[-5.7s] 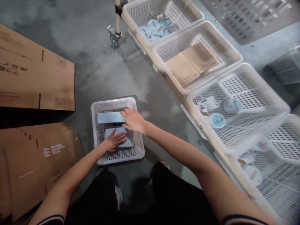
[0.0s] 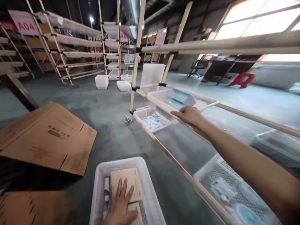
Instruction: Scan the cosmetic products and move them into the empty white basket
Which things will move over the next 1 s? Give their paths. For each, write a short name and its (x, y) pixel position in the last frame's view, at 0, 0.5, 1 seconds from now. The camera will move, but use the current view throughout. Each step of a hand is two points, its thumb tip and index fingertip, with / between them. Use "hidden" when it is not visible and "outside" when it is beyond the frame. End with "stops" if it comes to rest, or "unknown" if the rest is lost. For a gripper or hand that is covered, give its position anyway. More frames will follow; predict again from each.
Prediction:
white basket with light blue boxes: (182, 103) (176, 142) outside
left hand: (137, 214)/(133, 186) (134, 200)/(131, 186) outside/(94, 198)

